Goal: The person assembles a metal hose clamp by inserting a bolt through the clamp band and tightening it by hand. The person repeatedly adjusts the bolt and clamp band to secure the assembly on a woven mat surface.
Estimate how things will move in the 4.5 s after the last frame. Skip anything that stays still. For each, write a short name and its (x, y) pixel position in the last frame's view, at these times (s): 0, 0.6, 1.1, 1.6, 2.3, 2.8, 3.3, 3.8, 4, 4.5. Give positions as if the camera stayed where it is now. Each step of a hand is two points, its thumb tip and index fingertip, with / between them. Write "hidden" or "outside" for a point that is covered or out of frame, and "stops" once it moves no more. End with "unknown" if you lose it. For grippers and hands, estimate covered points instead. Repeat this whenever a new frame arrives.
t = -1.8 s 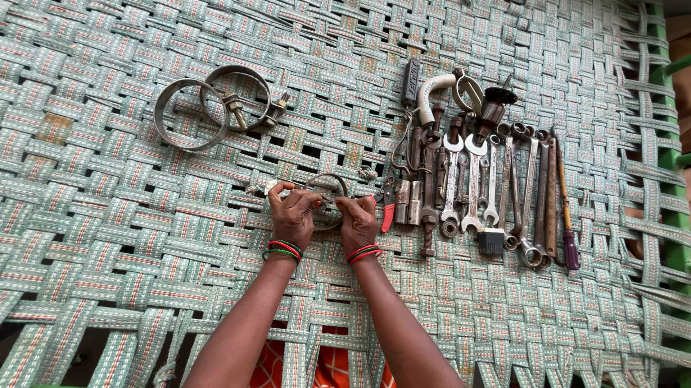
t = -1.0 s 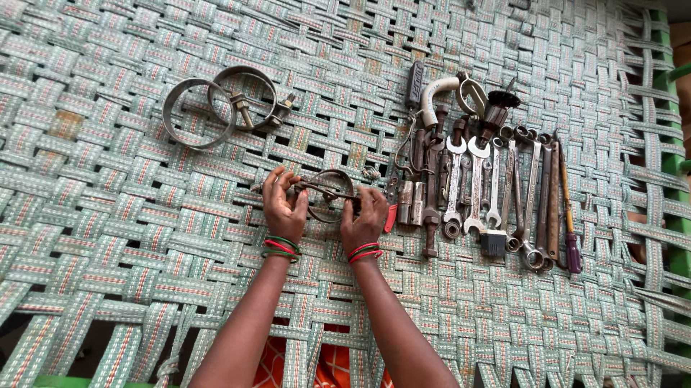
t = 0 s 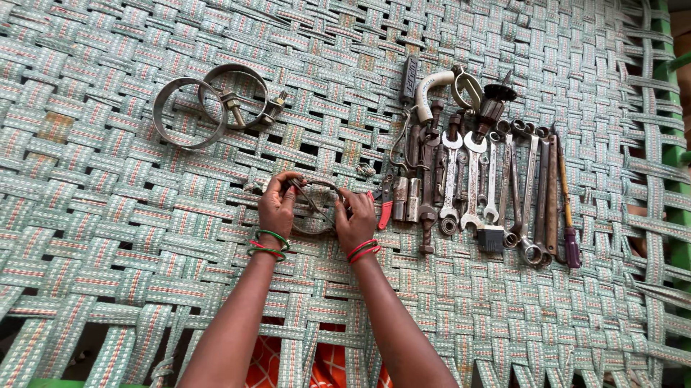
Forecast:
dark metal clamp with long thin bolt: (314, 207) (312, 207) (317, 205) (334, 196) (338, 193) (336, 192) (338, 188) (343, 186) stops
left hand: (292, 187)/(298, 175) (293, 187)/(298, 175) (294, 185)/(295, 172) (304, 182)/(314, 146) (323, 195)/(309, 167) (321, 201)/(311, 169) (320, 198)/(311, 170) (337, 213)/(318, 170) (335, 214)/(324, 183) (329, 211)/(323, 196)
right hand: (338, 201)/(341, 190) (317, 182)/(319, 181) (340, 200)/(342, 189) (350, 206)/(349, 183) (355, 205)/(357, 184) (333, 204)/(336, 192) (332, 200)/(336, 191) (344, 194)/(348, 186) (342, 193)/(346, 188) (335, 189)/(341, 191)

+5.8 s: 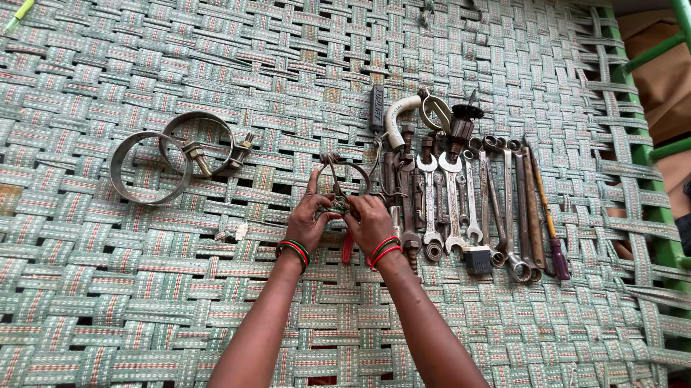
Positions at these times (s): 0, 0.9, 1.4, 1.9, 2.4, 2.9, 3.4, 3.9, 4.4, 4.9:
dark metal clamp with long thin bolt: (343, 185) (398, 97) (402, 98) stops
silver band hose clamp: (151, 168) (151, 168) (151, 168) (151, 168) (151, 168) (259, 206) (282, 214) (289, 213) (286, 213) (281, 212)
left hand: (330, 211)/(328, 207) (328, 208)/(328, 184) (326, 208)/(327, 187) (297, 201)/(296, 183) (203, 182)/(181, 167) (259, 223)/(267, 215) (303, 242)/(308, 232) (304, 240)/(312, 227) (301, 243)/(309, 228) (301, 239)/(307, 223)
right hand: (346, 217)/(350, 198) (391, 123)/(403, 111) (397, 123)/(412, 108) (316, 222)/(313, 219) (313, 221)/(312, 221) (326, 218)/(315, 222) (324, 218)/(319, 227) (328, 216)/(323, 221) (326, 217)/(323, 226) (321, 213)/(323, 224)

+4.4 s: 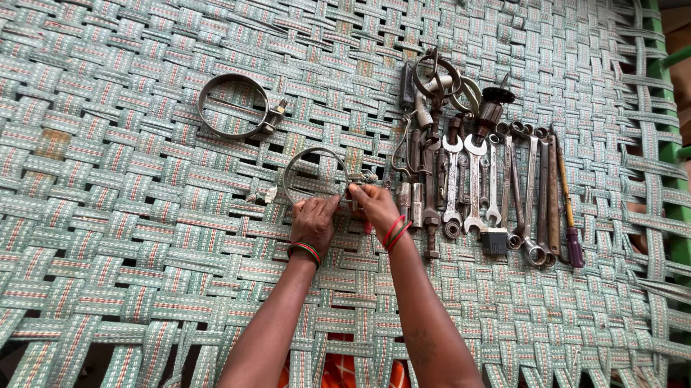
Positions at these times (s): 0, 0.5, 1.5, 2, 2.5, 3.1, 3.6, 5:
silver band hose clamp: (316, 180) (311, 179) (321, 182) (329, 212) (328, 213) (322, 213) stops
left hand: (328, 211)/(337, 197) (327, 207)/(334, 192) (329, 192)/(320, 172) (309, 189)/(306, 185) (310, 190)/(304, 187) (300, 193)/(299, 186) (301, 194)/(301, 185) (302, 188)/(301, 182)
right hand: (353, 188)/(348, 196) (346, 185)/(347, 196) (356, 189)/(359, 194) (365, 190)/(367, 188) (358, 191)/(359, 202) (357, 188)/(356, 191) (349, 188)/(361, 196) (346, 193)/(361, 175)

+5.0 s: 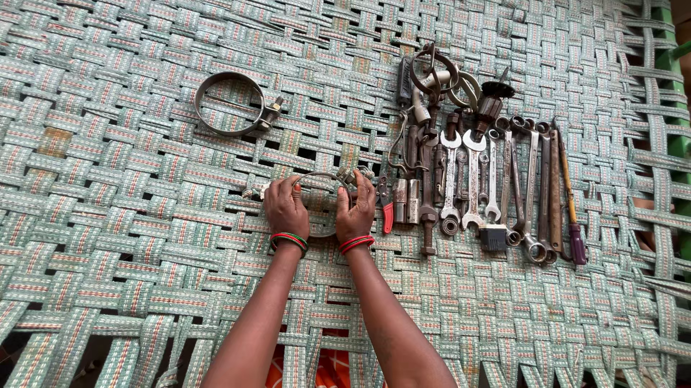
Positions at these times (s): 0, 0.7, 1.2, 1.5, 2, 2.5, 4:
left hand: (297, 184)/(296, 178) (338, 167)/(334, 166) (324, 184)/(324, 172) (317, 186)/(323, 170) stops
right hand: (342, 189)/(356, 171) (341, 190)/(353, 170) (340, 185)/(341, 176) (335, 180)/(335, 177) (334, 182)/(337, 178) (341, 169)/(340, 179) (336, 184)/(342, 183)

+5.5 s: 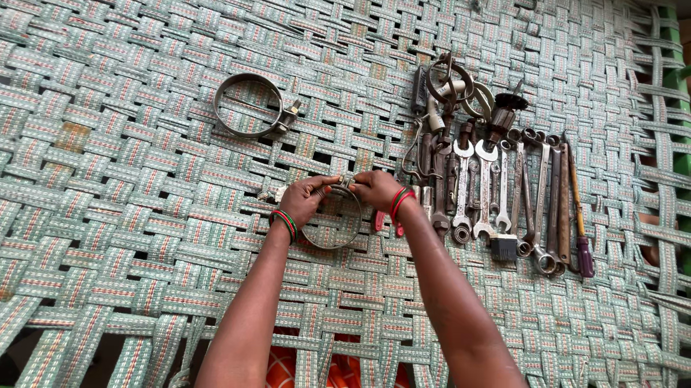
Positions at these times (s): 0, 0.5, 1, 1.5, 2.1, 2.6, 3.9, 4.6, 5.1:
silver band hose clamp: (329, 217) (330, 218) (330, 217) (329, 215) (330, 214) (332, 213) (342, 225) (337, 224) (332, 221)
left hand: (331, 188)/(338, 179) (331, 189)/(339, 178) (329, 190)/(340, 181) (331, 188)/(339, 178) (328, 185)/(336, 176) (331, 179)/(338, 175) (345, 185)/(348, 180) (328, 202)/(336, 180) (325, 199)/(332, 184)
right hand: (351, 187)/(360, 192) (351, 186)/(355, 187) (351, 188)/(354, 181) (350, 185)/(347, 182) (354, 180)/(353, 175) (356, 179)/(353, 173) (361, 189)/(360, 181) (351, 187)/(350, 179) (357, 183)/(353, 176)

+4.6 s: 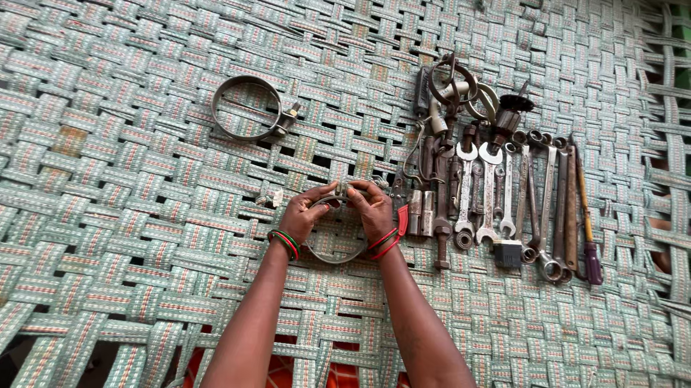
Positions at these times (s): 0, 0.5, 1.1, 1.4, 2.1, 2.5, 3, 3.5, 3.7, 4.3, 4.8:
silver band hose clamp: (337, 230) (331, 227) (330, 210) (330, 212) (391, 135) (412, 95) stops
dark grey band hose clamp: (247, 108) (247, 108) (247, 108) (247, 108) (247, 108) (247, 108) (247, 108) (247, 108) (247, 108) (256, 122) (307, 187)
left hand: (327, 207)/(336, 184) (325, 203)/(332, 188) (316, 186)/(321, 176) (315, 188)/(323, 177) (301, 175)/(316, 170) (304, 175)/(317, 173) (308, 178)/(318, 175) (323, 185)/(327, 181) (308, 160)/(305, 148) (293, 148)/(291, 132) (335, 222)/(339, 207)
right hand: (351, 192)/(350, 183) (357, 187)/(353, 180) (364, 181)/(360, 182) (359, 194)/(365, 178) (417, 147)/(419, 146) (432, 107)/(458, 104) (408, 127)/(417, 125) (340, 197)/(344, 194) (341, 197)/(345, 194) (343, 197)/(345, 195) (365, 190)/(361, 190)

